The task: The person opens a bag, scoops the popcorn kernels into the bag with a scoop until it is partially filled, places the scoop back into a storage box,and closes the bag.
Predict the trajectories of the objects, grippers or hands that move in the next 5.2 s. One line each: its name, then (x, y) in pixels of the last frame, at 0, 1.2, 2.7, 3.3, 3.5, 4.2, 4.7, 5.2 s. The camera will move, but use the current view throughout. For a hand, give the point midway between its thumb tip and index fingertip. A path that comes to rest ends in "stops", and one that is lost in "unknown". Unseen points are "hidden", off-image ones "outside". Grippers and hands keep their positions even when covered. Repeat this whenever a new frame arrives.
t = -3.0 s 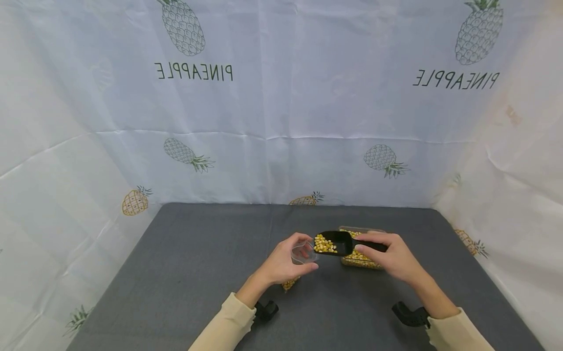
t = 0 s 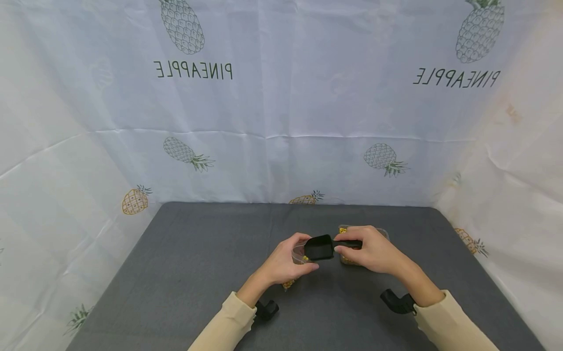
black plastic scoop: (325, 247) (338, 247) (373, 246) (384, 247) (386, 248) (385, 250) (379, 250) (374, 249)
right hand: (336, 249) (353, 248) (389, 248) (399, 248) (401, 249) (399, 251) (391, 254) (384, 252)

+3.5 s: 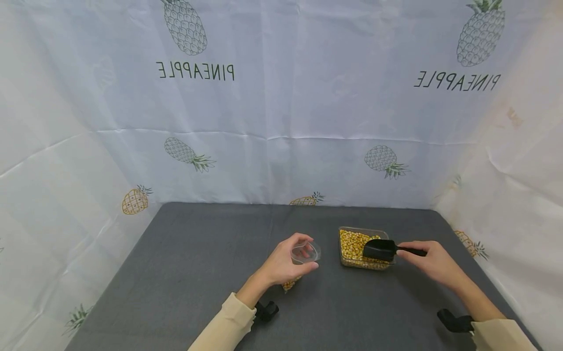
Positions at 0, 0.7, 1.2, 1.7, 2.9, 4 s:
black plastic scoop: (386, 250) (385, 252) (379, 252) (374, 251) (375, 250) (377, 245)
right hand: (401, 251) (399, 253) (391, 255) (384, 254) (385, 254) (393, 251)

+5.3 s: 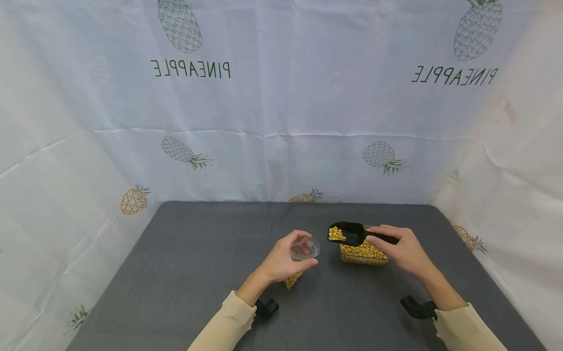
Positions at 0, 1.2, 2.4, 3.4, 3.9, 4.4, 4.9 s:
black plastic scoop: (354, 234) (337, 242) (327, 244) (323, 244) (329, 242) (338, 240) (348, 240)
right hand: (370, 238) (351, 243) (339, 245) (334, 246) (341, 243) (352, 241) (364, 242)

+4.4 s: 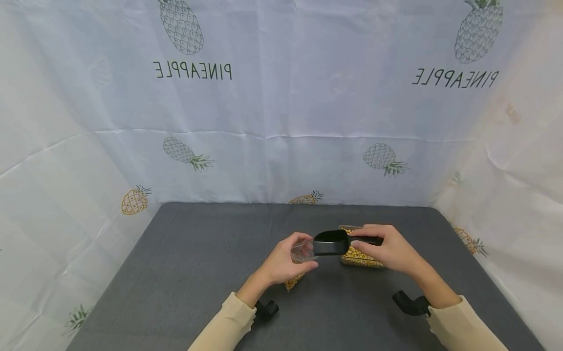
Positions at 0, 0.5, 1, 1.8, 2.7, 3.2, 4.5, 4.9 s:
black plastic scoop: (339, 242) (349, 242) (361, 243) (378, 243) (388, 247) (388, 248) (383, 242) (378, 244)
right hand: (353, 243) (365, 244) (377, 245) (394, 245) (402, 249) (403, 250) (394, 245) (389, 246)

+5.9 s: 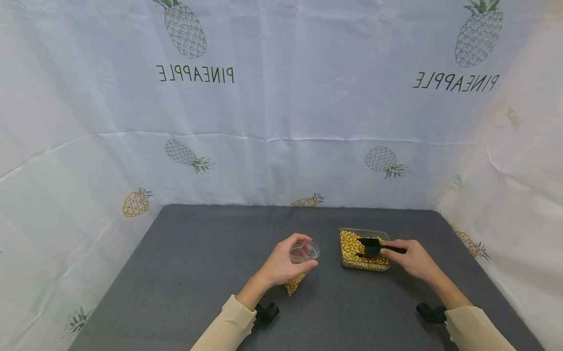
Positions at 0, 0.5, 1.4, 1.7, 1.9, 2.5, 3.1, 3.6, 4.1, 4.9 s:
black plastic scoop: (375, 249) (377, 248) (380, 245) (380, 243) (378, 243) (371, 240) (359, 240) (351, 241) (342, 242) (332, 243)
right hand: (385, 250) (388, 252) (396, 249) (396, 247) (394, 247) (386, 245) (376, 243) (366, 243) (356, 244) (345, 244)

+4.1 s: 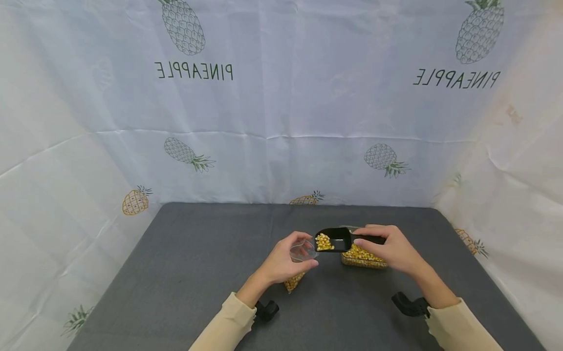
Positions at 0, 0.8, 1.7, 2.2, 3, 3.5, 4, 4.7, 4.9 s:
black plastic scoop: (341, 240) (332, 241) (325, 243) (324, 243) (338, 243) (354, 245) (369, 246) (383, 247) (387, 248)
right hand: (355, 242) (345, 242) (336, 244) (334, 245) (352, 244) (369, 246) (384, 246) (398, 248) (402, 248)

